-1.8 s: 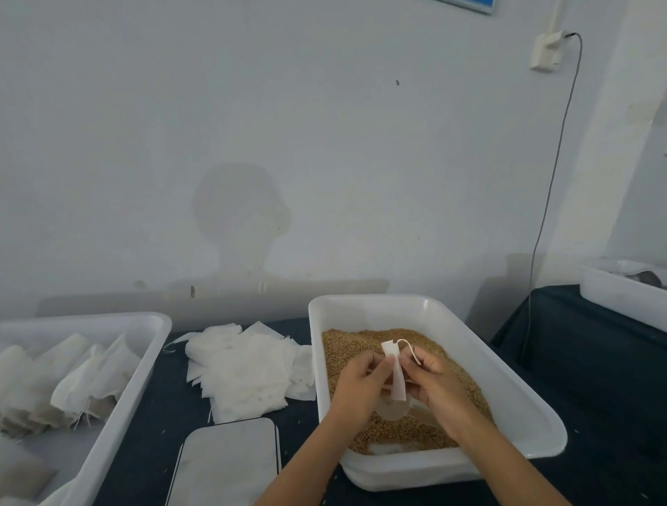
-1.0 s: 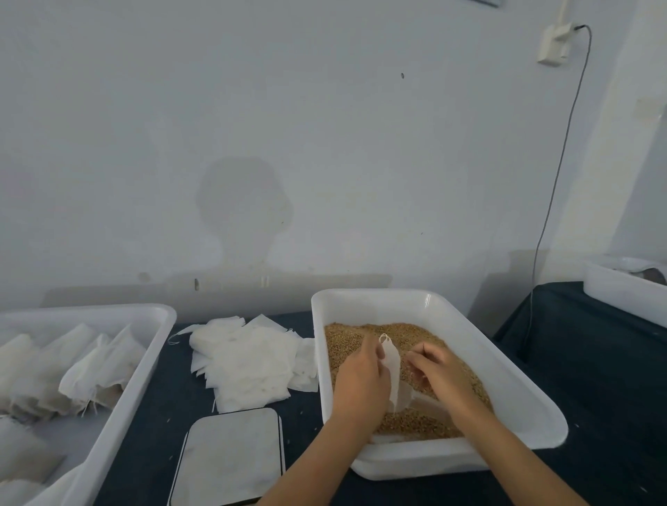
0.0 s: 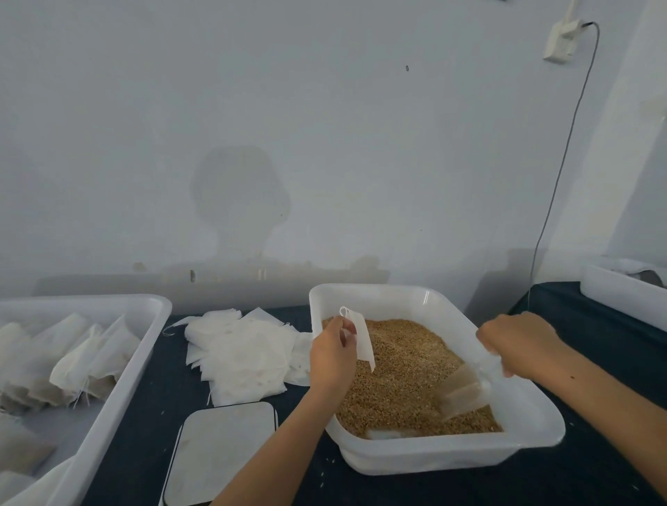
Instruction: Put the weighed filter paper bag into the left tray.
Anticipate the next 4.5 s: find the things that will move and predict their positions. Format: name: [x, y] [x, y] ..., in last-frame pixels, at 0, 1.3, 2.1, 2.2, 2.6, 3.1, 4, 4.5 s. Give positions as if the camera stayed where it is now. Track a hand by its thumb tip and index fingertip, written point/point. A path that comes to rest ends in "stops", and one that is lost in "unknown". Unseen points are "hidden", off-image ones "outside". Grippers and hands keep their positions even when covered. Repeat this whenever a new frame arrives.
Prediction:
white filter paper bag: [361, 338] [383, 363] [384, 379] [387, 376] [374, 392] [379, 386] [393, 383] [393, 377]
clear plastic scoop: [469, 386] [445, 361] [454, 352] [454, 350] [446, 350] [450, 338] [417, 326] [395, 316]
left hand: [344, 328]/[353, 329] [372, 347]/[372, 351] [390, 358]/[389, 363] [390, 358]/[389, 363] [383, 361]/[382, 367] [367, 351]/[370, 355] [388, 347]/[386, 354] [379, 337]/[379, 344]
right hand: [507, 351]/[501, 350] [482, 382]/[490, 372] [486, 340]/[487, 328] [482, 329]/[482, 316] [476, 333]/[477, 324] [495, 339]/[498, 329] [401, 359]/[408, 361] [397, 352]/[403, 356]

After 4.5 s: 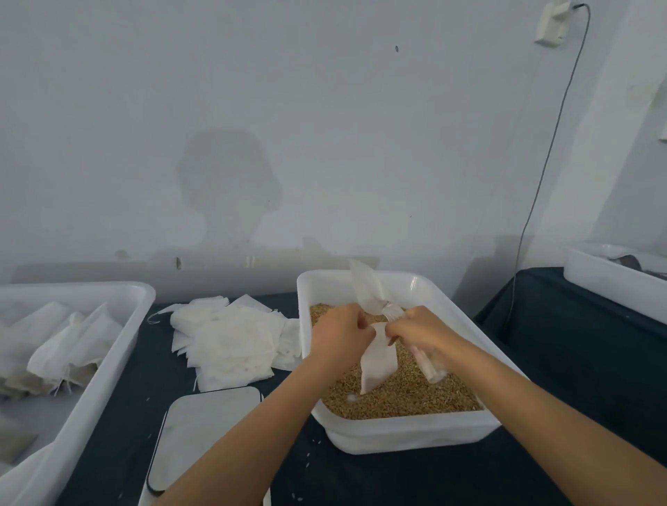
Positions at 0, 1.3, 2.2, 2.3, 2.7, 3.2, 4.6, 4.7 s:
white filter paper bag: [378, 360] [349, 361] [353, 344] [356, 342] [352, 329] [309, 320] [356, 355] [354, 357]
clear plastic scoop: [379, 299] [420, 347] [413, 329] [414, 331] [387, 374] hidden [389, 376] [390, 374]
left hand: [365, 321]/[365, 328] [352, 330]/[346, 335] [336, 313]/[333, 320] [334, 307]/[332, 317] [345, 288]/[342, 291] [306, 252]/[295, 279] [365, 326]/[363, 327] [355, 325]/[356, 324]
right hand: [383, 335]/[388, 339] [442, 352]/[443, 356] [436, 338]/[451, 343] [436, 342]/[441, 350] [398, 375]/[398, 351] [317, 312]/[304, 309] [405, 391]/[416, 391] [406, 382]/[418, 391]

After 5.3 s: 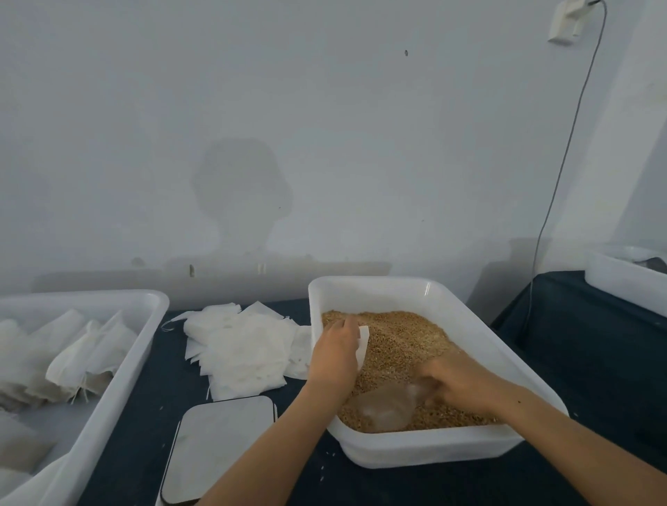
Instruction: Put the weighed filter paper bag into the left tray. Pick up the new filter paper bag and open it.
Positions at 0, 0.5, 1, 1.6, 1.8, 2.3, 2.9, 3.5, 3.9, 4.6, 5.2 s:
white filter paper bag: [361, 346] [365, 358] [367, 367] [363, 366] [363, 347] [298, 329] [233, 416] [231, 418] [231, 418] [230, 422] [46, 389]
clear plastic scoop: [396, 404] [429, 346] [412, 331] [420, 338] [421, 350] [392, 384] stops
left hand: [346, 337]/[355, 332] [355, 351]/[364, 347] [362, 352]/[365, 346] [352, 340]/[359, 334] [354, 327]/[357, 324] [290, 303]/[286, 306] [217, 378]/[220, 373] [184, 388]/[175, 370] [178, 392]/[175, 376] [236, 390]/[209, 353] [38, 370]/[13, 373]
right hand: [419, 398]/[417, 392] [463, 352]/[465, 350] [445, 313]/[435, 306] [454, 354]/[461, 353] [445, 371]/[448, 373] [361, 344]/[357, 342] [231, 401]/[249, 416] [272, 381]/[269, 356] [271, 381]/[268, 359] [233, 379]/[237, 358] [79, 345]/[72, 318]

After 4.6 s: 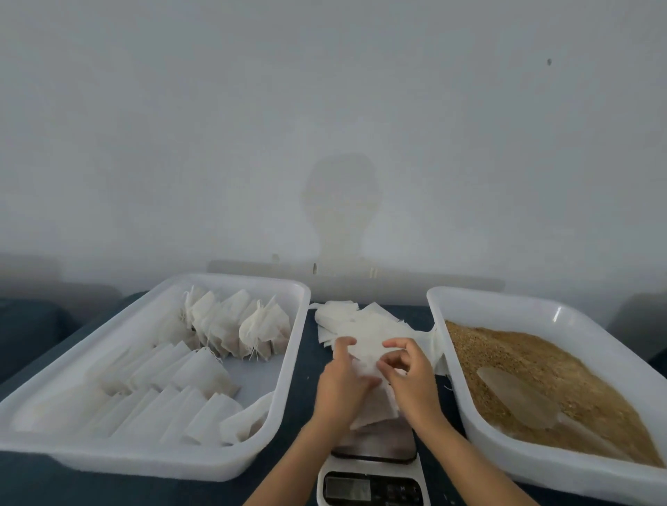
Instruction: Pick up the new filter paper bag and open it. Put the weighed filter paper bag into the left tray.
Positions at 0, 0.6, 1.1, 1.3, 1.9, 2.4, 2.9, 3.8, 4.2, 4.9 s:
white filter paper bag: [374, 399] [250, 343] [219, 375] [223, 374] [223, 374] [223, 374] [223, 374] [223, 374] [223, 374] hidden
white filter paper bag: hidden hidden hidden hidden [365, 339] [406, 286] [496, 304] [492, 314] [527, 326] [527, 365]
left hand: [378, 373]/[355, 337] [244, 328]/[235, 327] [202, 349]/[202, 344] [231, 321]/[228, 312] [285, 318]/[290, 316] [364, 305]/[366, 302] [488, 312]/[485, 323] [389, 332]/[370, 310] [521, 323]/[509, 329] [526, 341]/[527, 351]
right hand: [376, 363]/[381, 346] [273, 314]/[269, 294] [237, 393]/[238, 387] [269, 326]/[257, 321] [366, 339]/[367, 335] [432, 278]/[437, 289] [514, 307]/[523, 320] [518, 318]/[499, 313] [553, 331]/[531, 324] [526, 340]/[520, 357]

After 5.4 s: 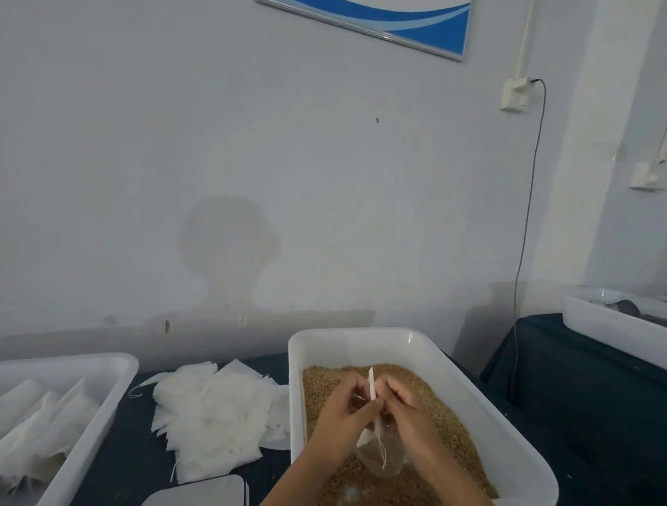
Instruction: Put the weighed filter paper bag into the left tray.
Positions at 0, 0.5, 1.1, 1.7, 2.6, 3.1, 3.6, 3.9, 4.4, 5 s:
clear plastic scoop: [384, 456] [384, 456] [384, 456] [381, 455] [361, 447] [409, 423] [435, 413] [427, 401] [423, 404] [426, 407]
white filter paper bag: [373, 405] [371, 420] [371, 400] [351, 401] [335, 389] [331, 386] [366, 434] [373, 431] [371, 450] [365, 445]
left hand: [380, 400]/[374, 400] [372, 396]/[363, 396] [381, 404]/[369, 407] [339, 373]/[342, 376] [322, 367]/[321, 358] [321, 370]/[325, 364] [372, 420]/[369, 409] [382, 428]/[375, 415] [387, 439]/[376, 427] [370, 411]/[366, 416]
right hand: [371, 381]/[372, 405] [372, 397]/[377, 410] [391, 395]/[386, 411] [406, 450]/[401, 454] [377, 431]/[373, 436] [431, 432]/[438, 424] [468, 426]/[470, 418] [458, 407]/[457, 399] [450, 402]/[451, 389] [459, 417]/[459, 407]

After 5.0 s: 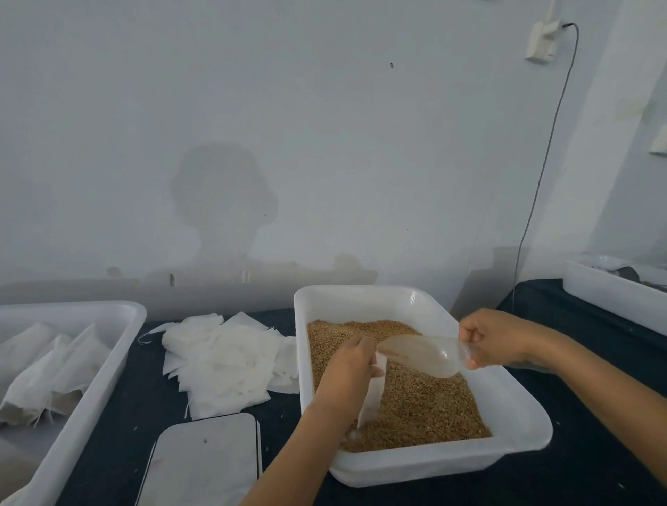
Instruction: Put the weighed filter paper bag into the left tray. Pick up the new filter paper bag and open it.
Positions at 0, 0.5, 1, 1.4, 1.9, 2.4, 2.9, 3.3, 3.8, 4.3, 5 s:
clear plastic scoop: [434, 356] [403, 371] [395, 388] stops
white filter paper bag: [372, 389] [363, 368] [365, 343] [263, 360] [202, 426] [205, 433] [205, 433] [205, 433] [203, 415] [102, 341] outside
left hand: [377, 359]/[374, 363] [361, 339]/[362, 347] [354, 314]/[355, 321] [254, 335]/[247, 312] [195, 413]/[168, 428] [165, 401]/[151, 391] [151, 409]/[150, 400] [192, 413]/[172, 398] [193, 394]/[176, 369] [87, 327]/[86, 330] outside
right hand: [465, 366]/[466, 356] [421, 381]/[418, 376] [363, 349]/[357, 328] [264, 346]/[260, 345] [203, 406]/[206, 404] [243, 384]/[242, 370] [256, 390]/[252, 375] [233, 399]/[241, 381] [209, 387]/[206, 368] [121, 317]/[111, 311] outside

